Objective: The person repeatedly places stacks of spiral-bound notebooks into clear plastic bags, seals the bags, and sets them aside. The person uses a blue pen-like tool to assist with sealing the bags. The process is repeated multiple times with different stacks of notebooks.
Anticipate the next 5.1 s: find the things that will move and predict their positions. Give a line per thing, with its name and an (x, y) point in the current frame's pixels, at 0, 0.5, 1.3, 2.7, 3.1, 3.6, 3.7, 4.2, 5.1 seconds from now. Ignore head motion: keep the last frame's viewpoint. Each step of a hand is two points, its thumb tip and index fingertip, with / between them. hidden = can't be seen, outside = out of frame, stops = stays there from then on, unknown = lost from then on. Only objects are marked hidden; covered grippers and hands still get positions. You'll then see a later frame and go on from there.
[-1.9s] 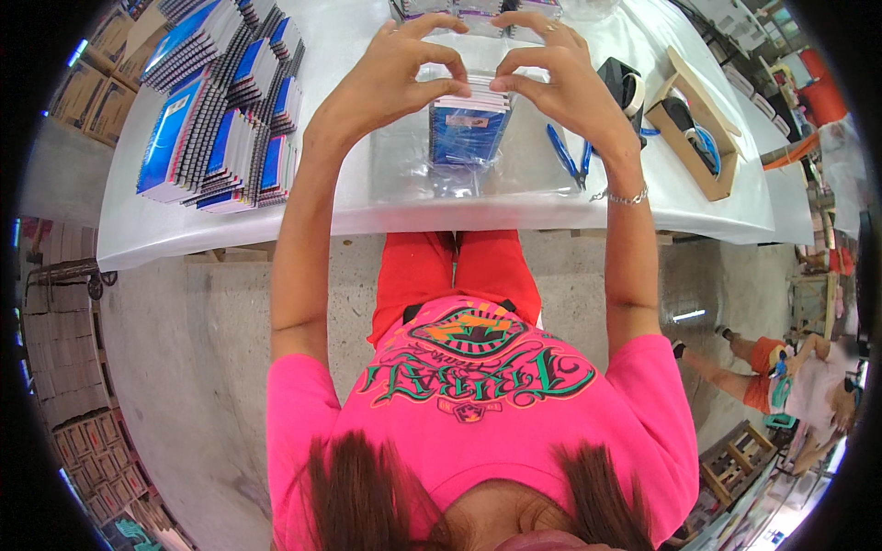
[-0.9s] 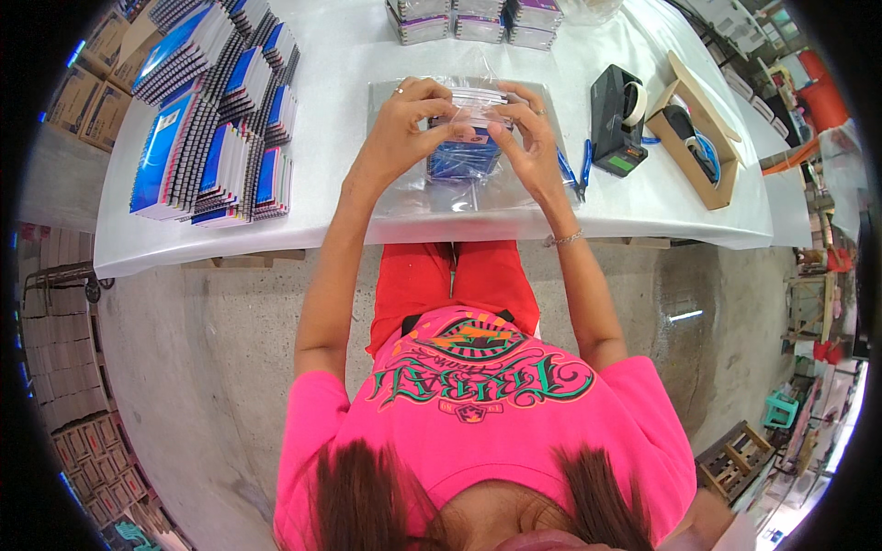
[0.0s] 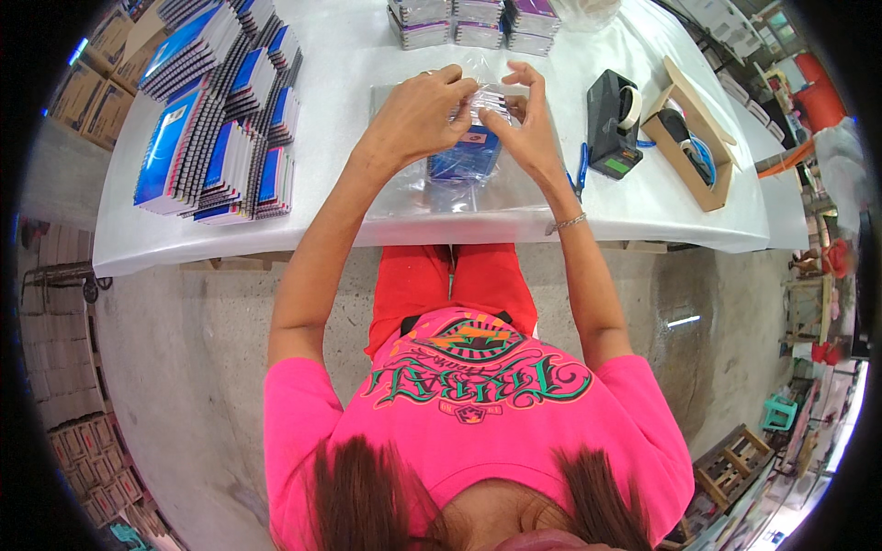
left hand: (467, 107)/(466, 93) (461, 101)/(462, 78) (457, 126)/(468, 109) (469, 134)/(469, 124) (462, 134)/(463, 130) (462, 135)/(464, 132) (460, 136)/(462, 131) (451, 151)/(474, 114) (461, 150)/(427, 97)
right hand: (484, 110)/(503, 72) (481, 104)/(475, 93) (476, 132)/(476, 104) (646, 165)/(641, 169) (555, 140)/(548, 149) (481, 122)/(484, 140) (480, 123)/(483, 142) (471, 137)/(483, 158) (477, 159)/(497, 93)

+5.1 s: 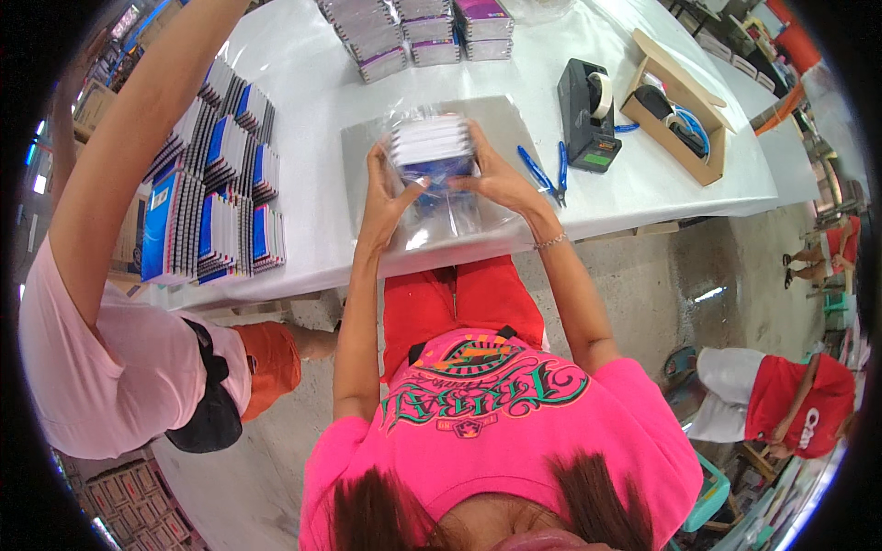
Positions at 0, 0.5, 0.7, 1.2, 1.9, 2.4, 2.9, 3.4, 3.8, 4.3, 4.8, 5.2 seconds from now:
left hand: (428, 178)/(388, 132) (399, 135)/(398, 120) (408, 103)/(413, 79) (420, 157)/(416, 132) (431, 170)/(401, 137) (425, 149)/(426, 138) (429, 130)/(423, 114) (422, 122)/(425, 112) (422, 131)/(426, 121) (430, 157)/(433, 142) (433, 156)/(434, 150) (436, 157)/(437, 147)
right hand: (446, 184)/(455, 113) (469, 118)/(465, 101) (443, 103)/(440, 82) (481, 139)/(476, 104) (454, 189)/(476, 133) (448, 148)/(448, 139) (447, 131)/(443, 98) (446, 121)/(436, 113) (444, 148)/(439, 125) (460, 149)/(462, 124) (615, 123)/(614, 136) (620, 151)/(616, 157)

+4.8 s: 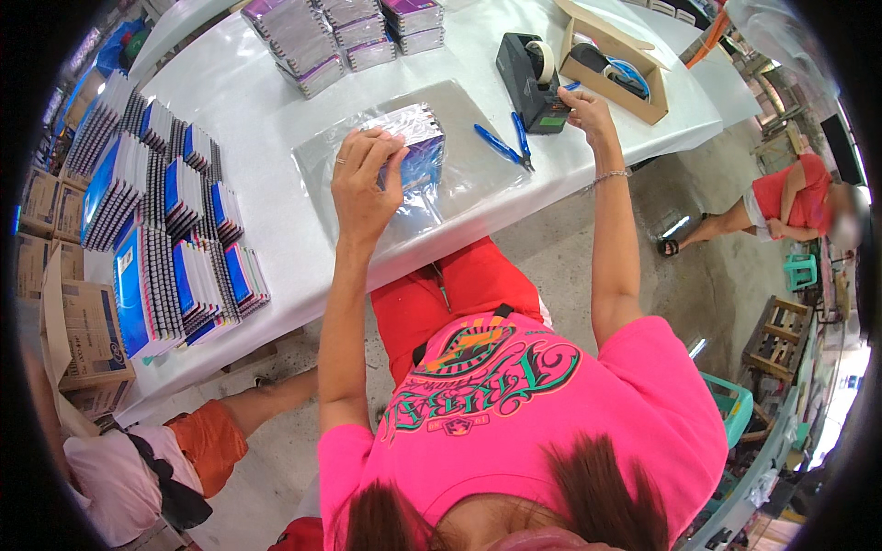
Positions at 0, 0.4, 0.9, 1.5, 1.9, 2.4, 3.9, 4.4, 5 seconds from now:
plastic-wrapped bundle of spiral notebooks: (411, 152) (409, 149) (408, 151) (402, 146) (401, 149) (406, 150) (400, 146) (399, 154) (264, 112)
left hand: (400, 150)/(400, 144) (401, 150)/(402, 140) (401, 153)/(399, 145) (398, 154)/(400, 150) (402, 165)/(402, 140) (400, 167)/(397, 116) (397, 124)/(389, 114) (310, 147)/(322, 138) (310, 245)/(310, 236)
right hand: (560, 85)/(560, 98) (571, 110)/(568, 116) (492, 135)/(488, 145) (409, 137)/(418, 155) (411, 137)/(421, 156) (410, 144)/(424, 160) (399, 154)/(425, 160) (398, 142)/(397, 103) (260, 125)/(247, 84)

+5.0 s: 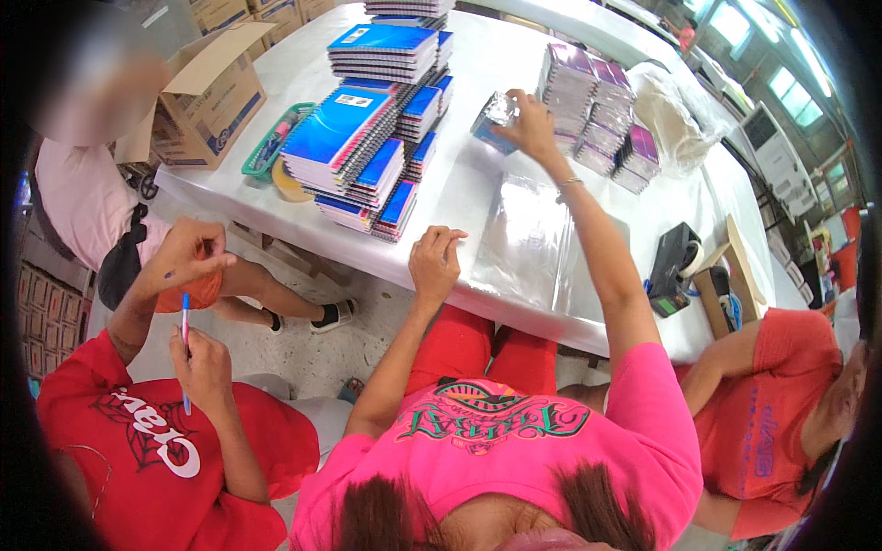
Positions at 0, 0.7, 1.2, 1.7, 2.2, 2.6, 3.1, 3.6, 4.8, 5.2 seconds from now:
stack of blue spiral notebooks: (409, 6) (403, 1) outside (587, 197) (589, 247) (579, 246) (570, 248) (570, 249) (562, 240) (558, 239)
left hand: (455, 240)/(460, 235) (457, 239)/(461, 236) (460, 238)/(463, 231) (573, 201)/(560, 177) (583, 275)/(575, 214) (584, 268)/(568, 218) (561, 272)/(552, 216) (549, 273)/(542, 222) (558, 234)/(542, 237) (555, 230)/(540, 235)
right hand: (492, 131)/(508, 95) outside/(452, 15) outside/(457, 3) (613, 229)/(606, 213) (582, 282)/(609, 235) (576, 269)/(592, 228) (568, 277)/(587, 232) (569, 279)/(588, 236) (579, 236)/(562, 246) (579, 234)/(562, 240)

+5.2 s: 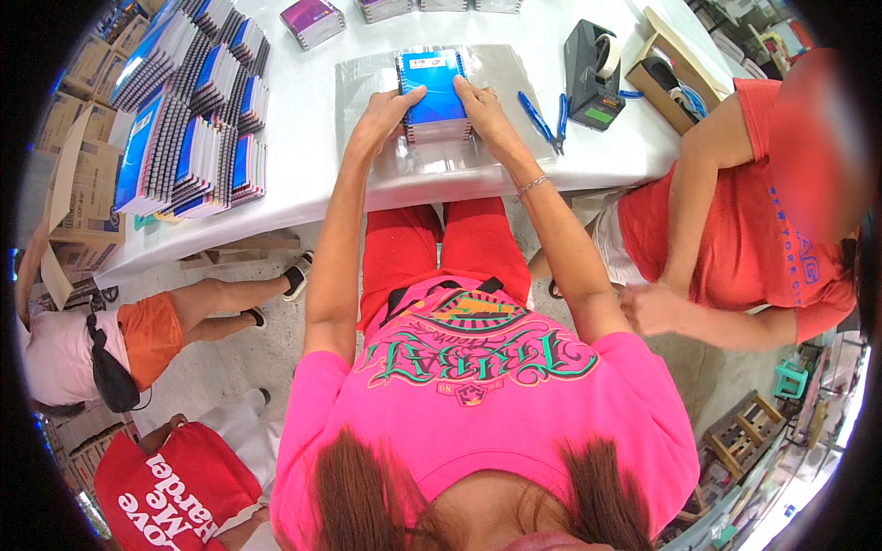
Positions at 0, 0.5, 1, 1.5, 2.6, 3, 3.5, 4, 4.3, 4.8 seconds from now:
blue-handled cutting pliers: (549, 124) (549, 124) (545, 116) (569, 130) (569, 126) (565, 127) (562, 109) (545, 111) stops
clear plastic wrapping sheet: (434, 116) (434, 116) (434, 116) (437, 120) (439, 118) (440, 116) (441, 112) (448, 103) (440, 107) (439, 116)
left hand: (424, 88)/(419, 101) (423, 86)/(414, 97) (521, 129)/(522, 117) (541, 144)/(533, 139) (525, 117)/(528, 117) (524, 123)/(523, 104) (518, 117)/(513, 101) (519, 116)/(519, 91) (516, 147)/(510, 110) (475, 156)/(493, 154)
right hand: (456, 80)/(449, 94) (454, 79)/(452, 88) (542, 122)/(553, 112) (582, 155)/(582, 146) (579, 151)/(580, 142) (575, 152)/(576, 142) (573, 131)/(575, 124) (538, 90)/(541, 87) (509, 110)/(527, 84) (532, 128)/(542, 102)

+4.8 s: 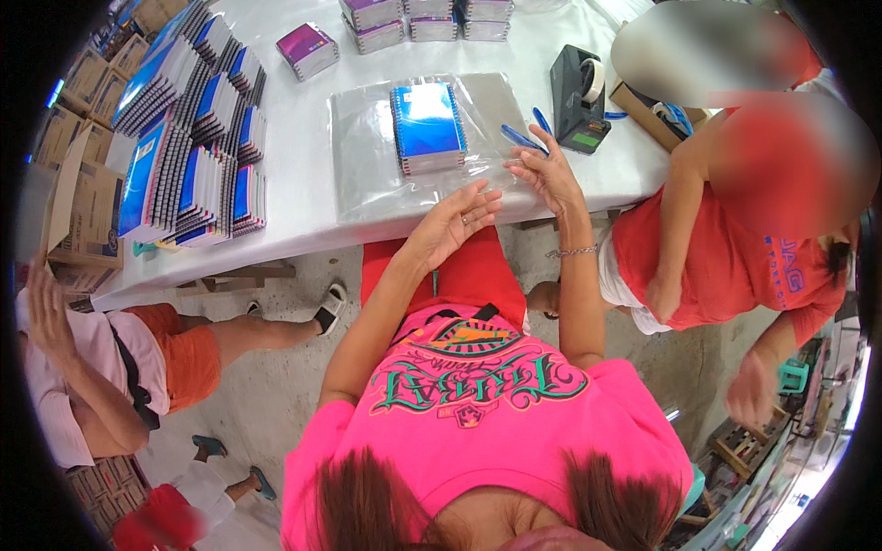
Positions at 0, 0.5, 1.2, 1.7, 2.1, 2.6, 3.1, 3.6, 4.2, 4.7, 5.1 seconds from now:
left hand: (469, 187)/(486, 183) (352, 169)/(345, 171) (342, 163)/(360, 161) (365, 170)/(347, 162) (367, 165)/(349, 150) (366, 129)/(329, 116) (364, 117)/(368, 119) (382, 91)/(374, 99) (382, 98)/(370, 103) (379, 98)/(369, 105) (384, 92)/(379, 101)
right hand: (523, 156)/(531, 130) (527, 164)/(533, 137) (541, 142)/(536, 119) (519, 113)/(521, 102) (514, 101)/(505, 120) (512, 126)/(504, 111) (495, 106)/(506, 99) (479, 91)/(481, 85) (499, 106)/(510, 96) (493, 86)/(505, 95) (477, 96)/(482, 106)

